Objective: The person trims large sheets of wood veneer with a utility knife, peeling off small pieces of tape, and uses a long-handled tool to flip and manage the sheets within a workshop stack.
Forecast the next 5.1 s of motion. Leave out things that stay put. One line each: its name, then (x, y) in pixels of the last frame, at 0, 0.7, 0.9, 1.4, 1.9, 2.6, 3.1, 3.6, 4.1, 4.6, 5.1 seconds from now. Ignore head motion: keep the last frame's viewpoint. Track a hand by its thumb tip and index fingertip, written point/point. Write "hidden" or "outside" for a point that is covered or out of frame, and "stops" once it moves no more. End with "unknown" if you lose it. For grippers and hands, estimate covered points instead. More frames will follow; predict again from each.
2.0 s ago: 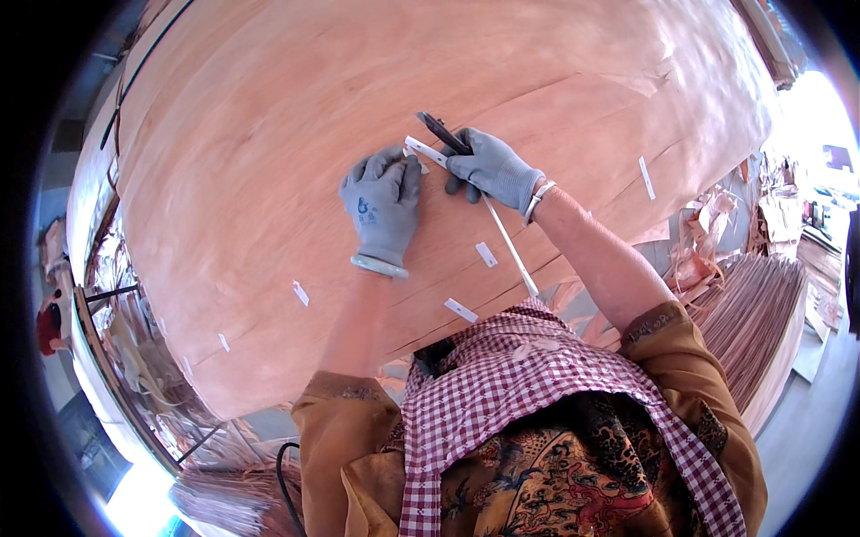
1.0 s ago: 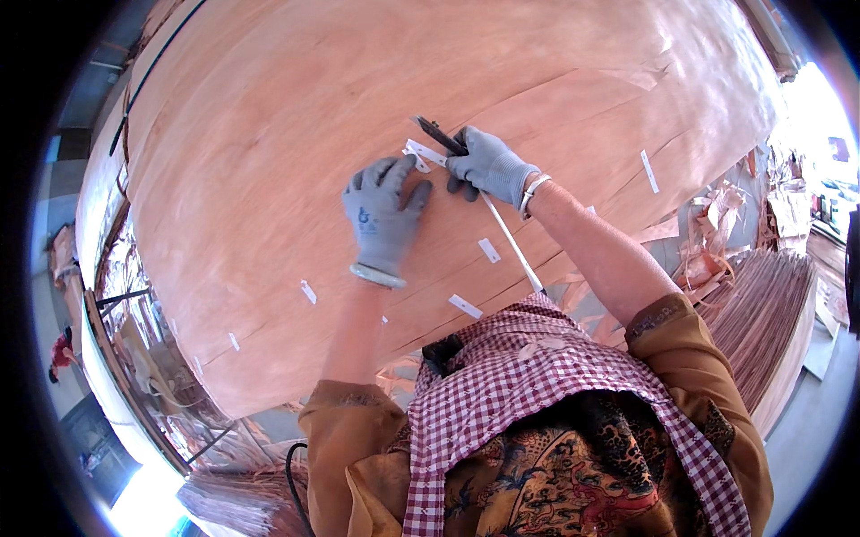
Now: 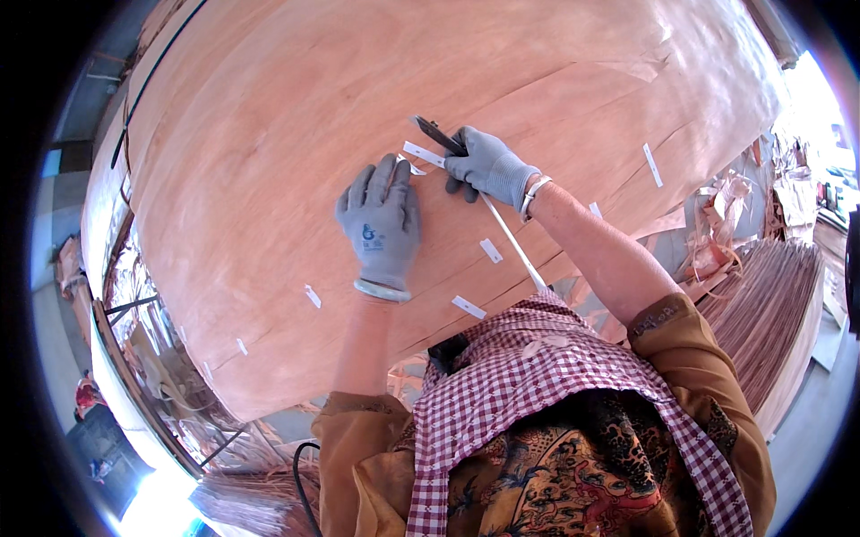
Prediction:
black utility knife: (439, 137) (438, 136) (441, 136) (438, 136) (440, 136) (440, 135) (448, 150) (461, 169) (547, 118) (545, 162) (496, 91)
long white tape strip: (507, 232) (506, 232) (507, 231) (505, 232) (506, 232) (507, 231) (511, 236) (517, 244) (565, 214) (561, 239) (543, 193)
left hand: (407, 190)/(403, 169) (401, 174)/(400, 162) (380, 165)/(383, 151) (399, 173)/(413, 158) (403, 168)/(405, 159) (417, 197)/(413, 168) (441, 192)/(428, 152) (445, 206)/(441, 165) (510, 178)/(514, 138) (525, 178)/(528, 142) (481, 143)/(477, 110)
right hand: (449, 165)/(452, 160) (450, 165)/(451, 161) (450, 164)/(450, 161) (447, 164)/(450, 162) (450, 164)/(451, 162) (448, 163)/(453, 160) (462, 173)/(468, 171) (470, 193)/(479, 195) (543, 141)/(549, 145) (537, 182)/(534, 182) (495, 116)/(506, 118)

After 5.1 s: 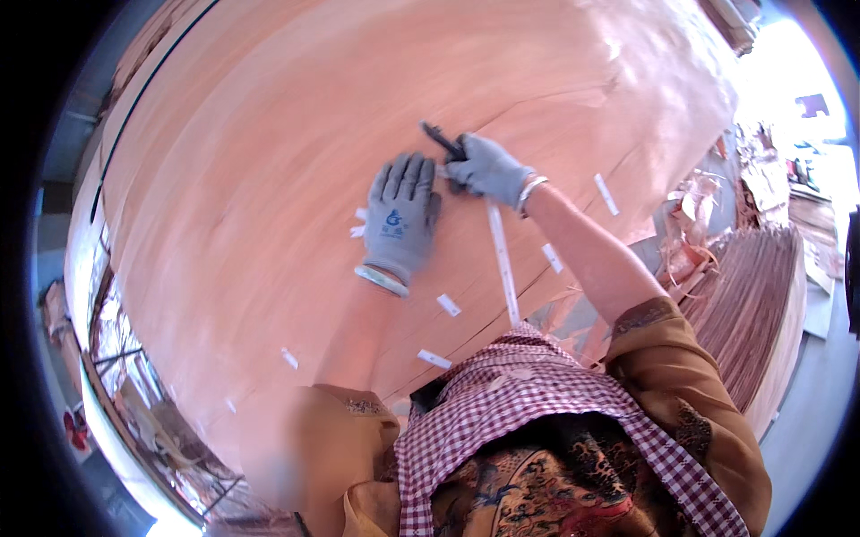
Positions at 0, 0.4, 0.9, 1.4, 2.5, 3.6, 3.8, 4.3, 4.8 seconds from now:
black utility knife: (445, 142) (474, 167) (659, 102) (633, 69) (580, 66) (599, 71) (599, 70) (608, 77) (624, 90)
long white tape strip: (499, 239) (504, 258) (630, 200) (633, 159) (609, 152) (628, 157) stops
left hand: (434, 198)/(427, 166) (435, 194)/(432, 164) (538, 134)/(534, 111) (587, 117)/(584, 96) (562, 112)/(559, 93) (580, 110)/(577, 91) (583, 108)/(578, 91) (589, 105)/(583, 85) (600, 115)/(601, 91)
right hand: (446, 168)/(457, 168) (480, 193)/(478, 193) (652, 114)/(646, 120) (630, 80)/(622, 84) (590, 79)/(585, 71) (604, 88)/(602, 89) (604, 88)/(603, 92) (610, 94)/(614, 98) (621, 106)/(626, 112)

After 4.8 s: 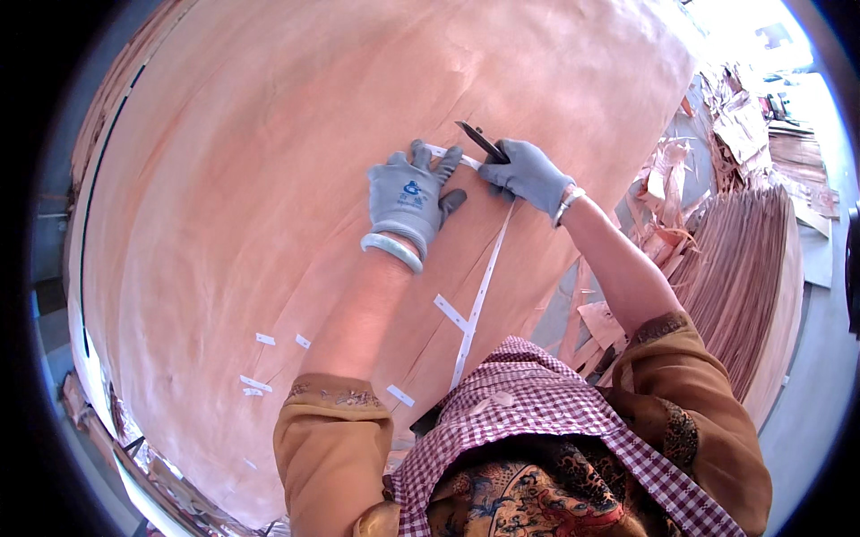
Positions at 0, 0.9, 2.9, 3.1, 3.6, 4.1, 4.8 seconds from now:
black utility knife: (482, 142) (475, 123) (359, 222) (377, 261) (417, 168) (456, 187) (431, 388)
long white tape strip: (497, 247) (483, 236) (498, 202) (471, 210) (505, 178) (516, 172) (514, 311)
left hand: (452, 193)/(451, 154) (454, 179)/(454, 142) (351, 258)/(343, 227) (351, 259)/(343, 228) (404, 224)/(397, 188) (432, 230)/(437, 196) (410, 417)/(416, 409)
right hand: (479, 170)/(491, 174) (471, 150)/(478, 161) (371, 241)/(384, 238) (380, 264)/(391, 265) (426, 197)/(434, 197) (463, 216)/(474, 219) (444, 403)/(436, 387)

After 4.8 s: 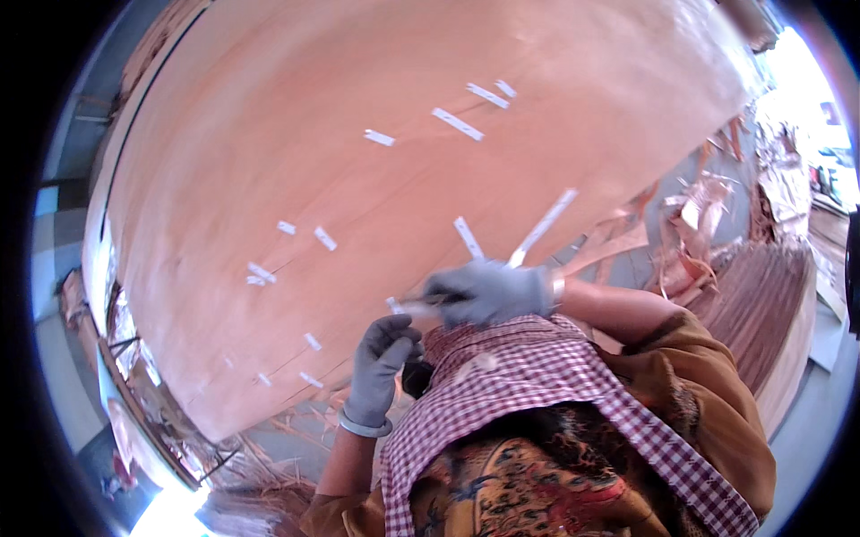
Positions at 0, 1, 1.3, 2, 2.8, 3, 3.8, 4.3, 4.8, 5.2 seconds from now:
black utility knife: (430, 299) (524, 346) (584, 282) (572, 156) (510, 286) (418, 385) (250, 478) (207, 476) (165, 415) (149, 386)
long white tape strip: (528, 242) (486, 349) (565, 293) (586, 218) (494, 291) (399, 385) (256, 489) (207, 479) (166, 422) (154, 397)
left hand: (401, 331)/(409, 325) (442, 313)/(439, 321) (567, 282)/(564, 292) (547, 196)/(543, 166) (465, 338)/(462, 315) (425, 461)/(421, 453) (254, 500)/(253, 493) (211, 485)/(210, 481) (165, 425)/(167, 422) (138, 384)/(142, 382)
right hand: (439, 315)/(436, 302) (531, 366)/(527, 352) (576, 304)/(561, 279) (567, 182)/(567, 177) (512, 300)/(504, 289) (423, 398)/(416, 383) (258, 486)/(260, 480) (211, 481)/(212, 476) (169, 424)/(168, 417) (152, 398)/(152, 388)

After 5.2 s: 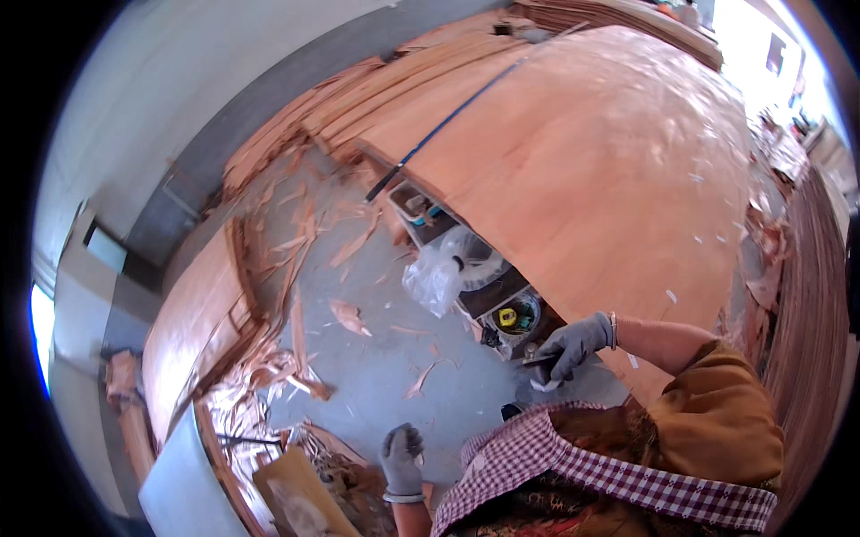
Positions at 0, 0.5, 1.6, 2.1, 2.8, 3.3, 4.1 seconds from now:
black utility knife: (543, 358) (527, 299) (513, 250) (473, 334) (464, 409) (595, 449) outside
long white tape strip: (544, 385) (507, 322) hidden hidden hidden hidden hidden
large wood veneer sheet: (611, 141) (611, 141) (611, 141) (611, 141) (621, 143) (646, 159) (803, 346)
long blue pole with black handle: (457, 113) (457, 113) (525, 139) (522, 211) (503, 251) (604, 407) (713, 533)
left hand: (399, 430)/(408, 428) (424, 319)/(446, 328) (467, 245)/(477, 251) (483, 125)/(493, 134) (545, 145)/(551, 143) (524, 251)/(531, 251) (740, 452)/(736, 449)
right hand: (554, 377)/(534, 372) (522, 325)/(513, 317) (495, 248)/(496, 249) (463, 328)/(471, 330) (452, 397)/(457, 399) (579, 446)/(612, 442) outside/(743, 531)

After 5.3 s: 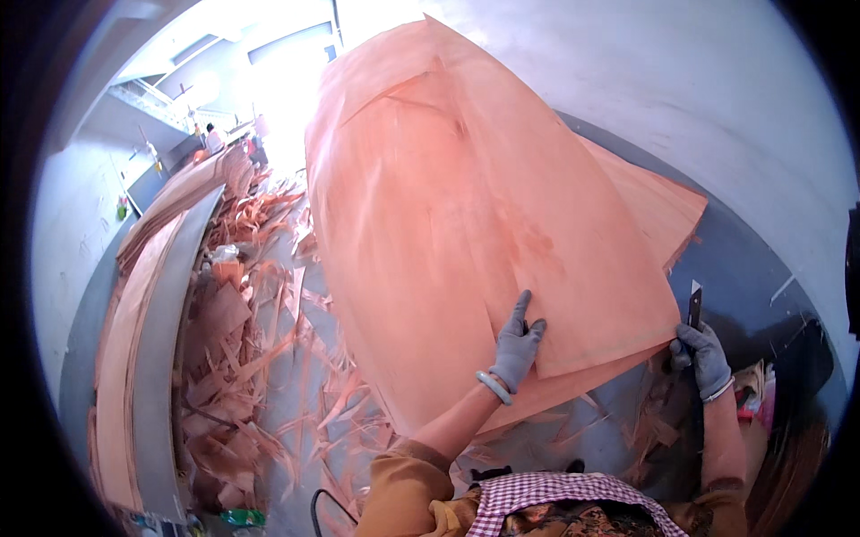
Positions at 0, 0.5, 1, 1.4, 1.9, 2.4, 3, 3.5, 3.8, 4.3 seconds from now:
black utility knife: (695, 309) (683, 253) (676, 206) (673, 208) (669, 215) (679, 214) (683, 208) (678, 210) (681, 211) (695, 245)
large wood veneer sheet: (464, 208) (531, 200) (481, 236) (501, 219) (514, 198) (529, 207) (532, 224) (570, 253) (571, 252) (521, 231)
long blue pole with black handle: hidden (703, 306) (707, 250) (705, 254) (698, 260) hidden hidden (714, 262) (713, 257) (682, 239)
left hand: (542, 325)/(524, 295) (583, 287)/(568, 270) (368, 407)/(368, 407) (370, 401)/(391, 388) (323, 367)/(328, 373) (405, 441)/(408, 444) (410, 433)/(403, 432) (385, 457)/(386, 457) (381, 461)/(382, 458) (409, 452)/(398, 461)
right hand: (683, 325)/(681, 327) (679, 264)/(678, 267) (674, 216)/(678, 219) (673, 217)/(676, 220) (667, 223)/(671, 224) (679, 223)/(684, 222) (681, 217)/(684, 219) (675, 220)/(675, 219) (678, 220)/(679, 222) (689, 254)/(690, 254)

